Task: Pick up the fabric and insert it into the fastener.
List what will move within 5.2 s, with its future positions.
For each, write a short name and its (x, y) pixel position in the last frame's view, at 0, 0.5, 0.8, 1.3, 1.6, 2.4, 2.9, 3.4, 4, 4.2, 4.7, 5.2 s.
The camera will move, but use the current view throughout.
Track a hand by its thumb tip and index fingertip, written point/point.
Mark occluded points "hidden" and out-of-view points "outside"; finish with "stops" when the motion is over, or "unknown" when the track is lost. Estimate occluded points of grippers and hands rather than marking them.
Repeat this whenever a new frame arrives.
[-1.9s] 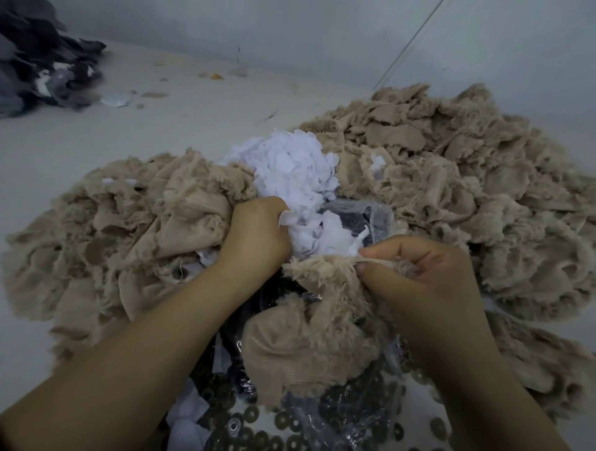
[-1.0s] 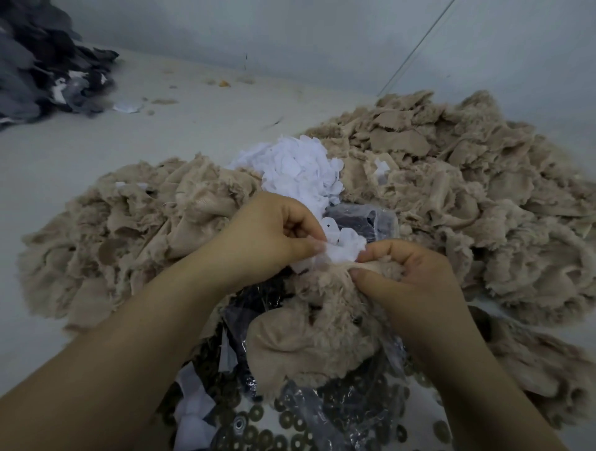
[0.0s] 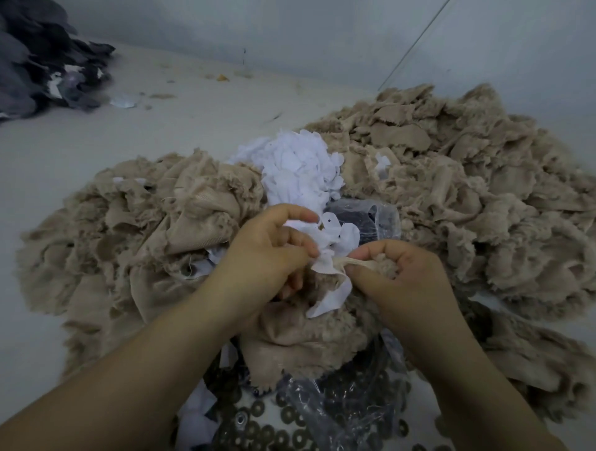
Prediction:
beige plush fabric piece: (307, 330) (305, 331) (305, 335) (301, 344) (298, 344) (320, 341) (323, 342) (324, 343) (318, 343) (322, 347) (322, 344) (336, 334)
white fabric strip: (332, 284) (328, 266) (334, 278) (325, 309) (334, 317) (329, 304) (328, 300) (332, 303) (328, 312) (325, 312) (328, 304) (332, 292)
left hand: (301, 256)/(319, 226) (321, 237)/(331, 247) (342, 257)/(340, 256) (344, 289)/(357, 305) (346, 290)/(337, 284) (340, 275)/(336, 278) (340, 268)/(336, 273) (328, 275)/(335, 276) (324, 273)/(327, 278) (323, 266)/(328, 277) (323, 261)/(327, 269) (325, 267)/(329, 268)
right hand: (341, 261)/(347, 266) (338, 270)/(343, 249) (331, 269)/(337, 246) (327, 282)/(334, 265) (323, 287)/(330, 267) (333, 265)/(341, 257) (334, 267)/(338, 261) (332, 275)/(335, 261) (339, 285)/(330, 264) (332, 281)/(333, 262) (334, 272)/(333, 258) (337, 271)/(334, 261)

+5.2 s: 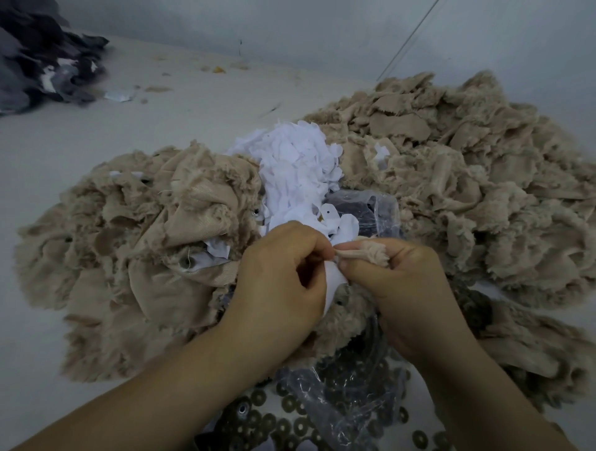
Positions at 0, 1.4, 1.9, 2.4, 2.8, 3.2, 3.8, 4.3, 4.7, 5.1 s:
beige plush fabric piece: (335, 324) hidden (350, 333) (350, 328) (347, 328) (332, 347) (327, 341) (328, 336) (318, 328) (328, 308)
white fabric strip: (332, 282) hidden (330, 338) (330, 335) (328, 334) (322, 329) (318, 304) (319, 295) (328, 283) (320, 273)
dark ring washer: hidden hidden hidden hidden hidden (335, 289) hidden hidden hidden (325, 240)
right hand: (336, 261)/(333, 251) (413, 371)/(419, 374) (385, 378)/(386, 377) (374, 369)/(391, 379) (409, 346)/(399, 344) (343, 277)/(334, 271) (336, 271)/(329, 254) (332, 282)/(333, 265) (347, 267)/(351, 242) (332, 284)/(321, 287)

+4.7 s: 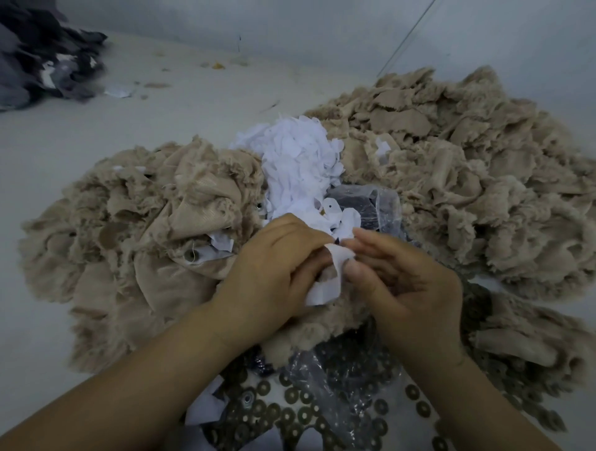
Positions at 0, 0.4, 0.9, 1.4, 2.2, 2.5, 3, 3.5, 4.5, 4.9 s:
beige plush fabric piece: (321, 318) (332, 299) (342, 282) (348, 269) (350, 291) (339, 299) (339, 298) (338, 281) (343, 311) (343, 310)
white fabric strip: (332, 274) (323, 265) (321, 254) (316, 259) (331, 273) (317, 265) (333, 270) (339, 286) (335, 285) (333, 282)
dark ring washer: hidden (328, 232) hidden hidden (335, 246) (329, 247) (338, 255) (348, 252) hidden hidden
left hand: (318, 242)/(322, 238) (301, 237)/(314, 221) (331, 271)/(318, 261) (344, 263)/(330, 292) (322, 281)/(338, 288) (334, 264)/(322, 282) (328, 273)/(324, 291) (346, 296)/(345, 310) (331, 275)/(329, 287) (329, 273)/(335, 287)
right hand: (350, 258)/(354, 234) (336, 275)/(324, 279) (346, 261)/(324, 251) (341, 267)/(331, 260) (345, 253)/(324, 253) (347, 259)/(327, 251) (354, 260)/(341, 249) (362, 255)/(348, 248) (345, 260)/(329, 257) (339, 275)/(316, 270)

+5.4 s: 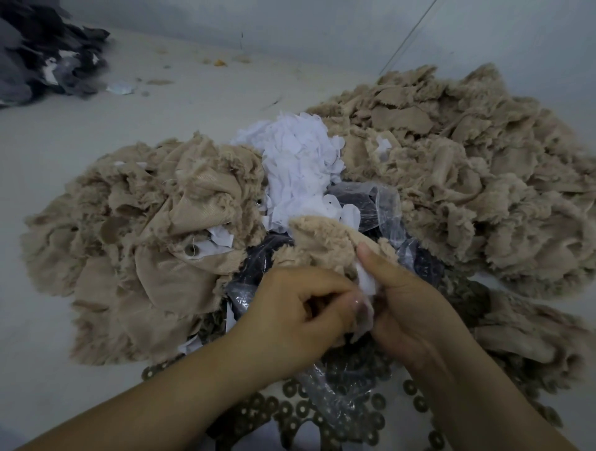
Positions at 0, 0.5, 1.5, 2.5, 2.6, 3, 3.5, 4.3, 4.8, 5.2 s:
beige plush fabric piece: (331, 260) (325, 254) (320, 253) (337, 296) (335, 294) (336, 288) (338, 290) (338, 295) (324, 285) (314, 278)
white fabric strip: (365, 293) (363, 289) (368, 274) (360, 258) (358, 257) (364, 253) (368, 255) (371, 258) (333, 259) (315, 248)
left hand: (359, 290)/(365, 299) (346, 285)/(347, 287) (370, 303)/(362, 307) (326, 275)/(332, 252) (317, 259)/(324, 267) (315, 246)/(315, 261) (329, 236)/(319, 269) (340, 263)/(331, 260) (309, 254)/(308, 260) (288, 245)/(296, 251)
right hand: (348, 250)/(322, 248) (354, 260)/(318, 254) (356, 250)/(325, 242) (347, 252)/(323, 244) (347, 254)/(320, 246) (342, 253)/(317, 246) (342, 259)/(319, 251) (344, 269)/(325, 250) (388, 321)/(395, 338) (376, 306)/(385, 318)

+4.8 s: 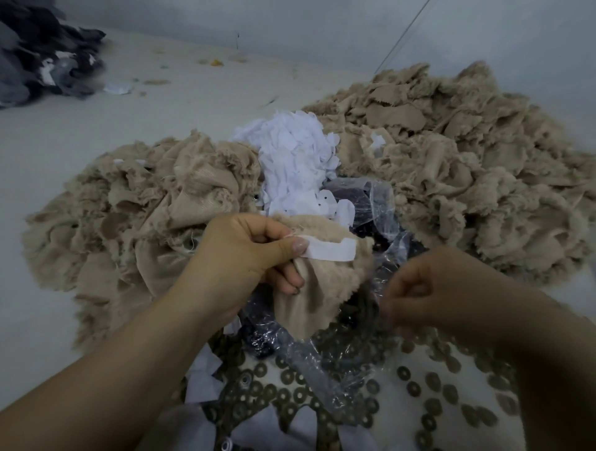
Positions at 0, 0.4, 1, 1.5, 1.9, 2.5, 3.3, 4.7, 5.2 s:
beige plush fabric piece: (319, 274) (309, 268) (314, 268) (316, 271) (311, 268) (320, 271) (339, 283) (332, 282) (329, 285)
white fabric strip: (328, 249) (309, 239) (317, 241) (321, 246) (315, 241) (326, 242) (353, 244) (351, 239) (348, 237)
left hand: (304, 245)/(304, 251) (284, 236)/(291, 242) (293, 238)/(298, 244) (296, 242)/(299, 246) (293, 237)/(296, 241) (302, 243)/(303, 247) (330, 249)/(322, 256) (326, 260)/(320, 250) (322, 239)/(319, 261)
right hand: (381, 309)/(388, 325) (370, 295)/(379, 307) (345, 328)/(353, 324) (335, 306)/(338, 321) (307, 347)/(326, 342) (319, 297)/(323, 306) (330, 267)/(331, 255) (344, 244)/(326, 247) (332, 255)/(322, 243)

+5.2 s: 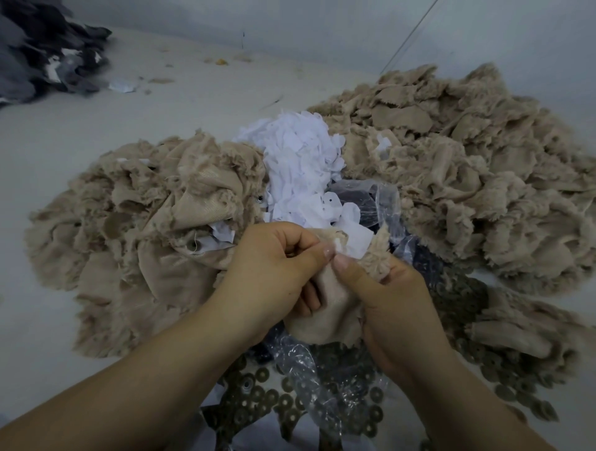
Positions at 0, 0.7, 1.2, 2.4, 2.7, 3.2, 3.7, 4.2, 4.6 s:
white fabric strip: (354, 242) (355, 242) (356, 244) (352, 249) (351, 252) (347, 255) (354, 249) stops
left hand: (327, 243)/(324, 265) (331, 257)/(328, 268) (340, 258)/(330, 267) (335, 256)/(339, 251) (315, 258)/(327, 255) (306, 262)/(319, 258) (329, 263)/(334, 257) (333, 267)/(337, 261) (334, 270)/(340, 261)
right hand: (337, 260)/(327, 247) (345, 259)/(330, 257) (344, 255)/(324, 273) (334, 265)/(330, 265) (333, 262)/(331, 254) (332, 269)/(329, 256) (340, 260)/(330, 257) (342, 262)/(335, 264) (343, 265)/(337, 265)

